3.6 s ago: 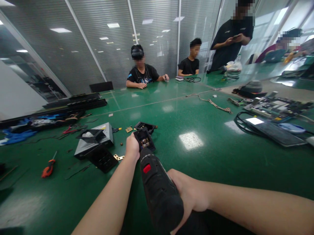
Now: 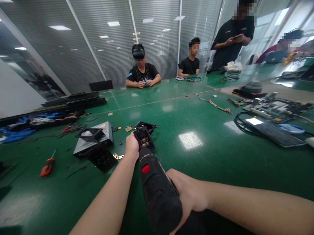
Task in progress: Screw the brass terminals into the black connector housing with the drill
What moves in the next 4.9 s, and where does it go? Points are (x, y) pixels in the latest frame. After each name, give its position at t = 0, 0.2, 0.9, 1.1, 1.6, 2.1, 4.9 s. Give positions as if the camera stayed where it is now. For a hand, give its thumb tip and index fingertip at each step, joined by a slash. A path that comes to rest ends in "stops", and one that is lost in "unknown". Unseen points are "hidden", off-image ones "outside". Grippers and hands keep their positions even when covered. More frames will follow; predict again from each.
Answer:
black cordless drill: (157, 189) (157, 189) (157, 189) (157, 189) (157, 189) (157, 189) (162, 183)

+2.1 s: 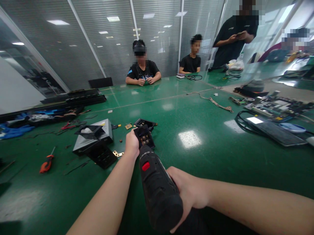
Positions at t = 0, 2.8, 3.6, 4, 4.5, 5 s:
black cordless drill: (158, 186) (162, 180) stops
left hand: (138, 127)/(141, 128) (132, 123)/(145, 127) stops
right hand: outside/(160, 215) outside/(161, 208) stops

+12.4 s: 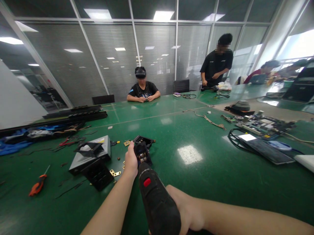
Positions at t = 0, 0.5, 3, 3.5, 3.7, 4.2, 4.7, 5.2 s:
right hand: outside/(159, 230) outside/(159, 229) outside/(162, 233) stops

